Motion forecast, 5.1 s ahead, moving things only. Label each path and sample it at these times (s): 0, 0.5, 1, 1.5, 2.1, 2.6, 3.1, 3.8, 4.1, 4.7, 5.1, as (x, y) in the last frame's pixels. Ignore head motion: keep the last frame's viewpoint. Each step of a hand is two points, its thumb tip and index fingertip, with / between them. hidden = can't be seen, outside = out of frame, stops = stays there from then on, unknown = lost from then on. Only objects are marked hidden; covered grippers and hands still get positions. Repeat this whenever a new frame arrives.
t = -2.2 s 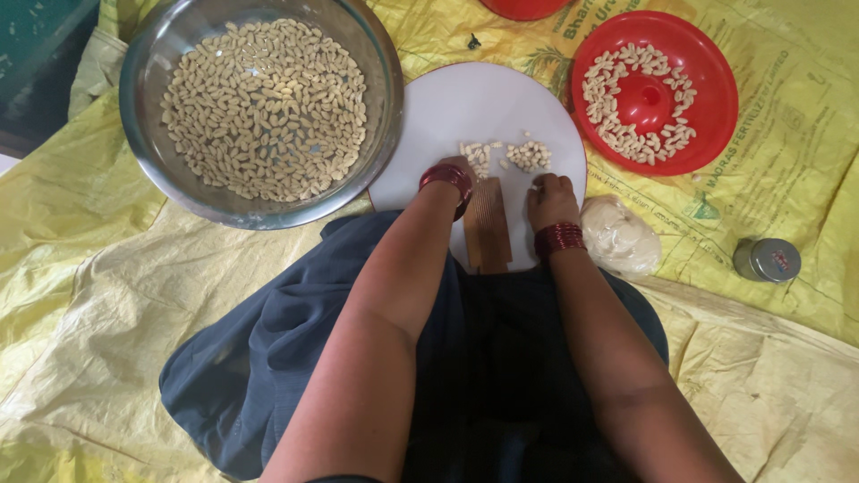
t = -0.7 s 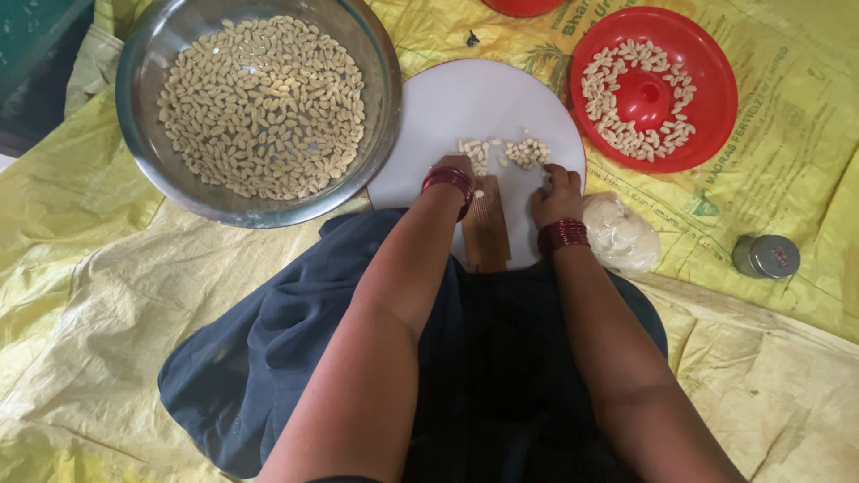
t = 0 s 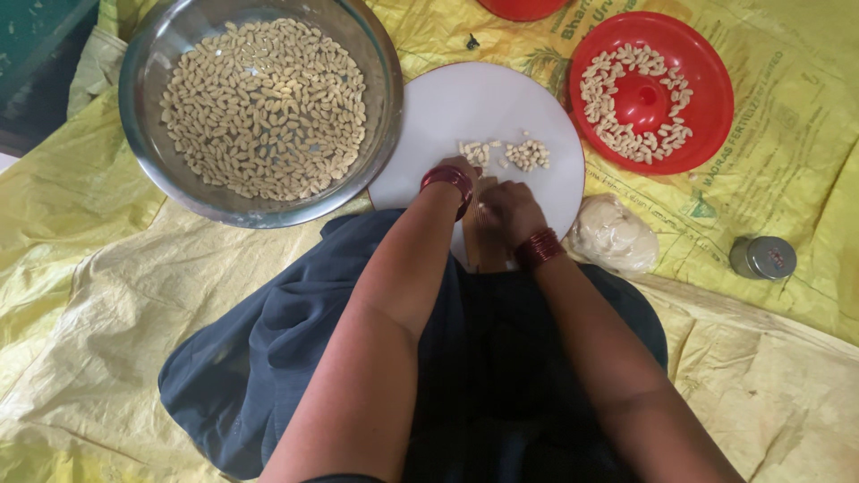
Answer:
ridged wooden paddle: (485, 228) (485, 228) (485, 228) (485, 228) (485, 228) (485, 228) (485, 228) (489, 213) (486, 185) (505, 210) (484, 205)
small heap of shaped dough pieces: (476, 154) (476, 154) (476, 154) (476, 154) (476, 154) (476, 154) (476, 154) (476, 154) (479, 134) stops
left hand: (481, 170)/(466, 175) (467, 189)/(462, 181) (485, 209)/(462, 185) (466, 188)/(459, 186) (468, 191)/(460, 185) (475, 195)/(462, 180) (463, 195)/(457, 186) (455, 121)/(439, 145) (442, 101)/(435, 129) (464, 127)/(443, 153) (457, 109)/(446, 128)
right hand: (487, 208)/(484, 200) (540, 191)/(545, 172) (534, 189)/(534, 173) (534, 189)/(532, 182) (503, 201)/(506, 182) (510, 202)/(510, 185) (510, 204)/(509, 186) (469, 232)/(500, 183) (467, 202)/(491, 161) (492, 229)/(515, 184) (477, 221)/(494, 195)

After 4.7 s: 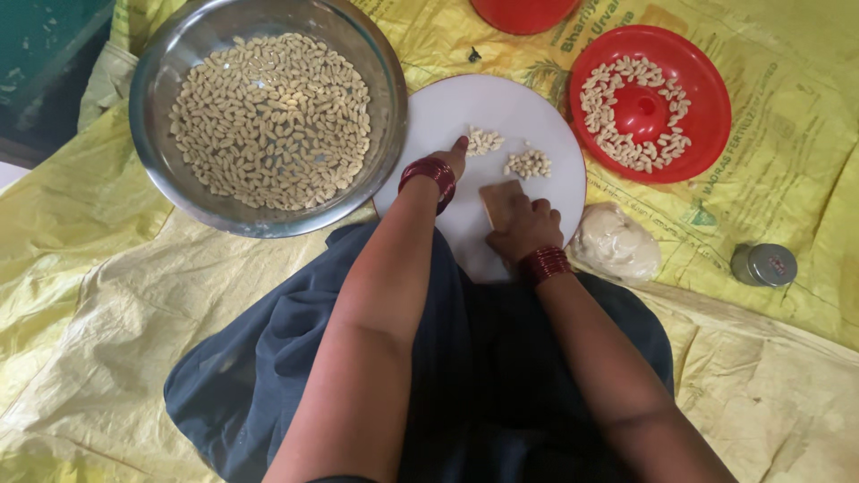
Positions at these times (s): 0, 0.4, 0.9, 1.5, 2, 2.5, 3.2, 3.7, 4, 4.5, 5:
ridged wooden paddle: (505, 216) (484, 212) (495, 231) stops
left hand: (464, 135)/(443, 161) (457, 118)/(446, 137) (473, 174)/(448, 181) (466, 196)/(453, 186) (473, 200)/(462, 181) (480, 204)/(465, 183) (469, 195)/(458, 188) (461, 199)/(454, 187) (479, 204)/(459, 187) (473, 204)/(460, 187) (467, 200)/(454, 194)
right hand: (492, 235)/(514, 190) (477, 227)/(493, 201) (526, 198)/(532, 184) (491, 212)/(491, 203) (536, 194)/(535, 181) (520, 203)/(513, 199) (508, 207)/(514, 201) (492, 212)/(500, 196) (502, 220)/(509, 205) (500, 220)/(502, 209) (507, 214)/(506, 206)

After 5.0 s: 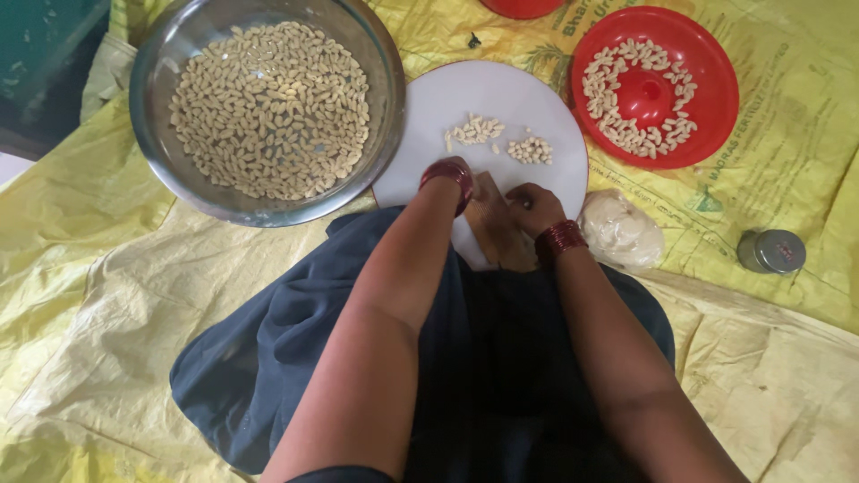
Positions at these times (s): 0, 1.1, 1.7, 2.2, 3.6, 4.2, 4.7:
left hand: (471, 191)/(458, 185) (474, 186)/(466, 178) (483, 196)/(465, 180) (475, 189)/(460, 182) (528, 214)/(524, 202) (515, 212)/(510, 198) (517, 213)/(512, 206)
right hand: (512, 205)/(511, 196) (498, 217)/(508, 193) (499, 218)/(508, 196) (507, 201)/(512, 195) (533, 208)/(533, 202) (522, 208)/(524, 203) (521, 208)/(521, 205)

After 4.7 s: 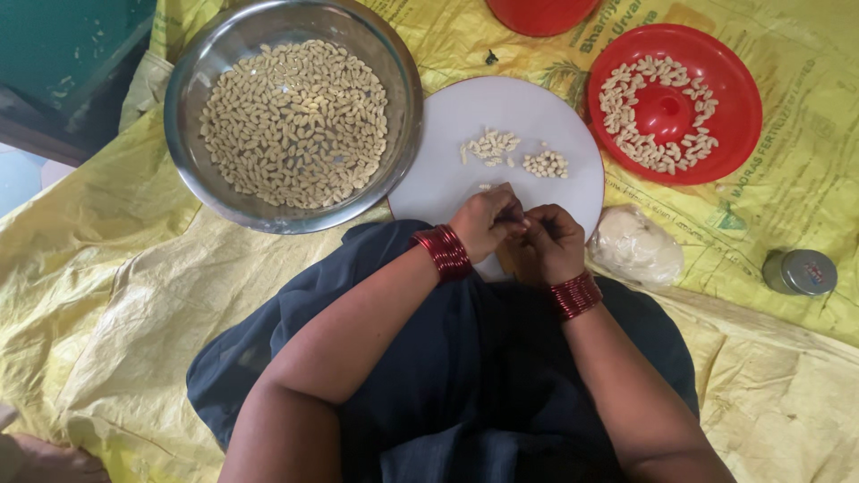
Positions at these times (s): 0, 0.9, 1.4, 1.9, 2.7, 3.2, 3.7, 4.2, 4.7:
small dough ball: hidden hidden hidden hidden hidden hidden (573, 183) (607, 205) (597, 222)
left hand: (519, 226)/(514, 219) (522, 226)/(518, 216) (514, 212)/(519, 214) (515, 222)/(513, 204) (517, 204)/(512, 208) (490, 159)/(496, 187) (477, 149)/(484, 175) (427, 198)/(417, 205) (362, 205)/(352, 202)
right hand: (525, 222)/(525, 220) (537, 216)/(531, 216) (537, 217)/(529, 217) (550, 213)/(537, 222) (517, 214)/(516, 217) (555, 184)/(569, 153) (578, 179)/(579, 174) (607, 189)/(605, 188) (609, 198)/(598, 191)

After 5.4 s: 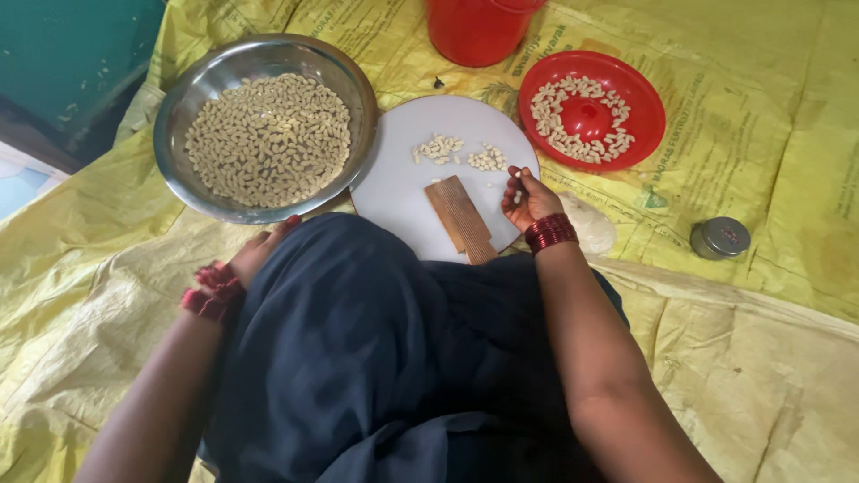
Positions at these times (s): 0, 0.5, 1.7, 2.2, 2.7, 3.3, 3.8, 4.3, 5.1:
left hand: (287, 217)/(286, 240) (263, 266)/(278, 239) (298, 326)/(306, 340) (269, 327)/(279, 344) (264, 331)/(274, 349) (247, 350)/(260, 371) (355, 297)/(360, 321) (385, 236)/(390, 264) (255, 197)/(302, 226)
right hand: (525, 170)/(513, 172) (508, 174)/(497, 169) (598, 141)/(581, 162) (643, 147)/(644, 165) (470, 221)/(473, 226) (567, 206)/(561, 218) (570, 205)/(563, 210) (539, 204)/(536, 212) (582, 229)/(584, 228)

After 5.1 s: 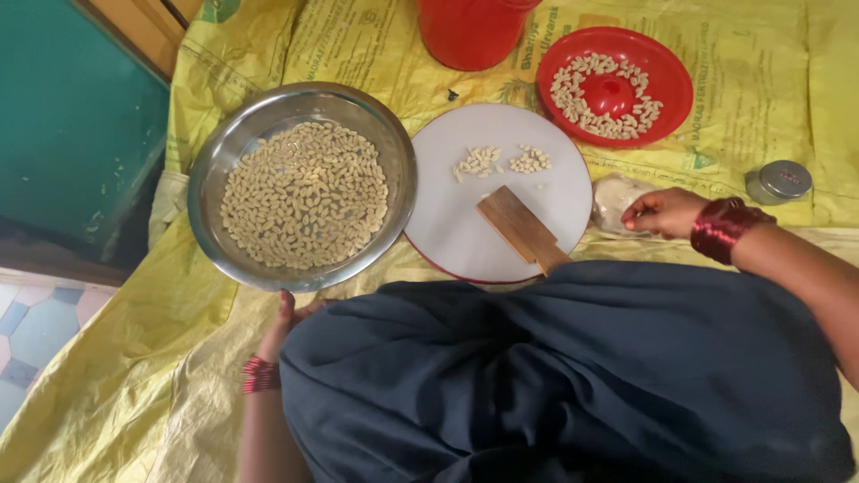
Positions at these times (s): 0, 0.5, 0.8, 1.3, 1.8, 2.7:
ridged wooden paddle: (518, 225) (518, 225) (508, 208) (510, 212) (513, 219) (515, 224)
left hand: (288, 291)/(340, 303) (492, 174)/(458, 186) (490, 214)/(466, 197) (508, 225)/(469, 189) (511, 233)/(475, 189) (513, 238)/(477, 205)
right hand: (628, 226)/(628, 223) (515, 193)/(516, 194) (522, 201)/(522, 203) (514, 212)/(512, 208) (509, 222)/(511, 213) (516, 193)/(509, 190)

